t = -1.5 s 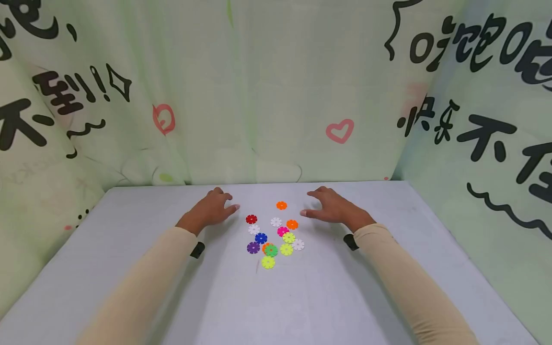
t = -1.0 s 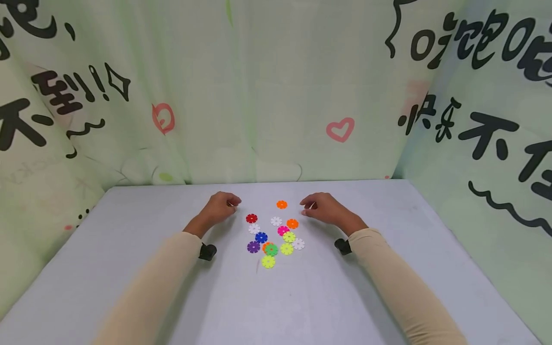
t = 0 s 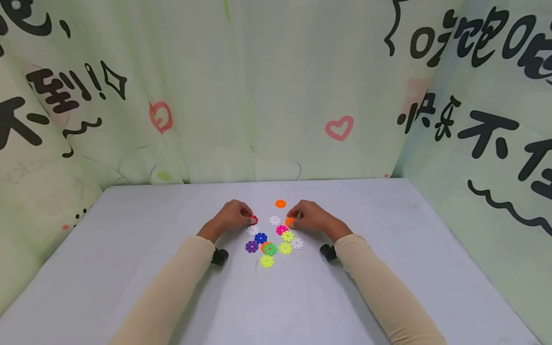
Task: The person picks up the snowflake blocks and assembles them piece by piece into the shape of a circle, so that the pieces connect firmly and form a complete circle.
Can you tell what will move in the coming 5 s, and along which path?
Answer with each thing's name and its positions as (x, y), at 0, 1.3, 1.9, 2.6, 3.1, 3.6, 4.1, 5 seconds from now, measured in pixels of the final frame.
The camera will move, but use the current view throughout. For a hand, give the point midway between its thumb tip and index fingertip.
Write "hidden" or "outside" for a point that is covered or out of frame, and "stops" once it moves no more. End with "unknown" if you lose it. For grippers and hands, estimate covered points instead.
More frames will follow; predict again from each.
red snowflake block: (253, 219) (262, 217) (267, 216) (267, 217) (268, 214) (267, 214) (267, 219) (258, 219)
orange snowflake block: (291, 222) (292, 221) (283, 217) (278, 215) (278, 212) (277, 213) (275, 215) (265, 211)
left hand: (262, 218) (270, 212) (274, 212) (275, 214) (275, 210) (275, 209) (276, 211) (266, 212)
right hand: (297, 220) (300, 217) (293, 216) (288, 214) (288, 210) (286, 213) (285, 215) (292, 235)

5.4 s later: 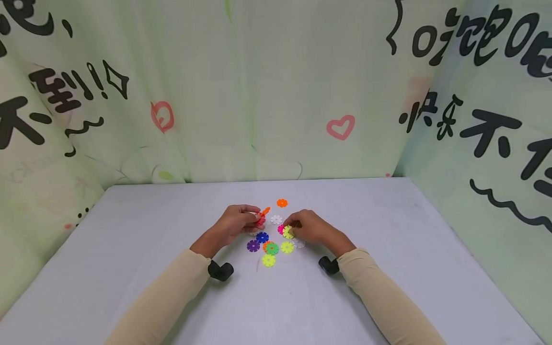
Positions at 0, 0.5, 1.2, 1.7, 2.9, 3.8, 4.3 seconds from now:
red snowflake block: (260, 219) (262, 222) (267, 227) (266, 226) (270, 227) (264, 229) (252, 227)
orange snowflake block: (266, 211) (267, 214) (273, 218) (273, 217) (275, 218) (269, 221) (257, 219)
yellow snowflake block: (288, 232) (287, 218) (284, 211) (280, 210) (279, 211) (275, 211) (264, 209)
left hand: (268, 212) (270, 215) (276, 219) (276, 218) (277, 220) (279, 213) (268, 208)
right hand: (295, 228) (294, 215) (292, 206) (289, 206) (289, 208) (287, 207) (290, 219)

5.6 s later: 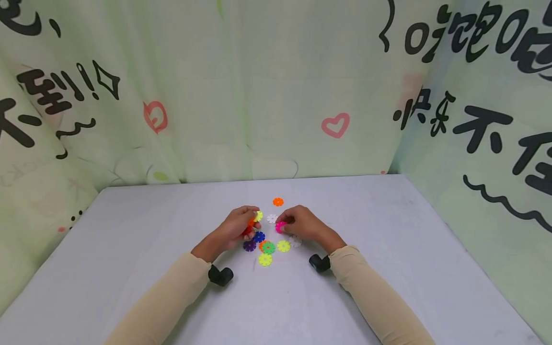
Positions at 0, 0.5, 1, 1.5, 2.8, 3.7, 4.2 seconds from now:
pink snowflake block: (280, 226) (276, 219) (274, 217) (271, 216) (268, 215) (260, 210) (258, 214)
right hand: (287, 226) (286, 218) (284, 216) (282, 217) (281, 217) (283, 213) (279, 216)

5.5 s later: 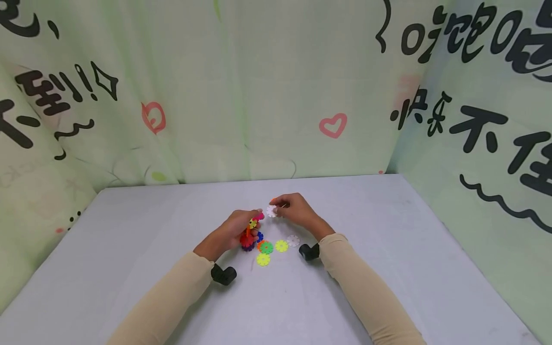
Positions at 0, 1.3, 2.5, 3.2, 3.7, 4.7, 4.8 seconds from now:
white snowflake block: (271, 211) (267, 210) (267, 209) (256, 209) stops
right hand: (280, 207) (278, 207) (275, 206) (289, 202) (292, 197) (282, 200) (282, 200)

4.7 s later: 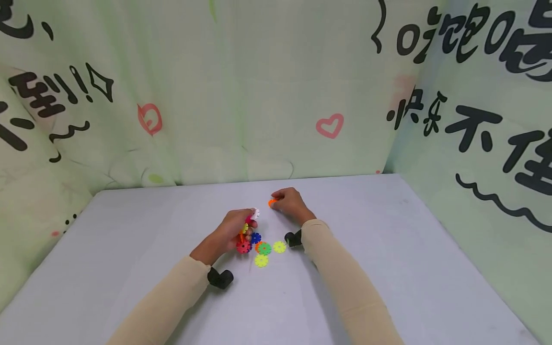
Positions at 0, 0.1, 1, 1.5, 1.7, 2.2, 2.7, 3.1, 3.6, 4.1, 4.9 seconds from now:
orange snowflake block: (273, 202) (273, 202) (275, 204) (270, 208) (270, 208) (267, 216) (267, 210) (265, 213) (264, 213) stops
right hand: (280, 201) (279, 201) (283, 201) (279, 205) (279, 206) (277, 213) (277, 209) (276, 211) stops

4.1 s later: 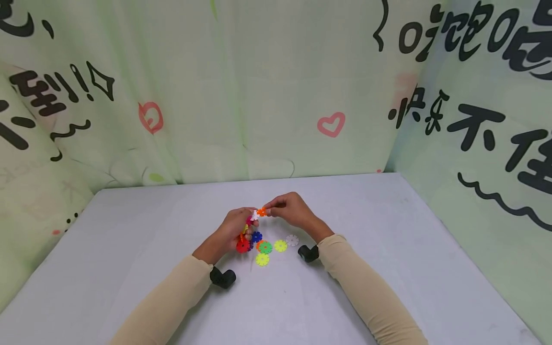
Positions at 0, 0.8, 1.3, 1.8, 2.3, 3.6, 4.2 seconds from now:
red snowflake block: (243, 246) (243, 249) (246, 253) (249, 251) (248, 253) (249, 256) (250, 259)
orange snowflake block: (241, 238) (242, 239) (242, 244) (243, 244) (242, 246) (243, 249) (245, 251)
yellow snowflake block: (245, 229) (245, 231) (240, 234) (237, 236) (237, 239) (238, 241) (241, 242)
pink snowflake block: (249, 221) (249, 222) (243, 224) (238, 226) (238, 228) (239, 229) (241, 231)
white snowflake block: (255, 215) (255, 216) (247, 217) (241, 218) (241, 222) (244, 222) (246, 224)
orange snowflake block: (262, 212) (261, 214) (255, 212) (246, 210) (246, 213) (250, 215) (253, 217)
green snowflake block: (266, 247) (266, 247) (266, 247) (266, 247) (265, 249) (269, 240) (266, 216)
right hand: (274, 210) (274, 211) (278, 220) (273, 236) (272, 243) (274, 236) (274, 212)

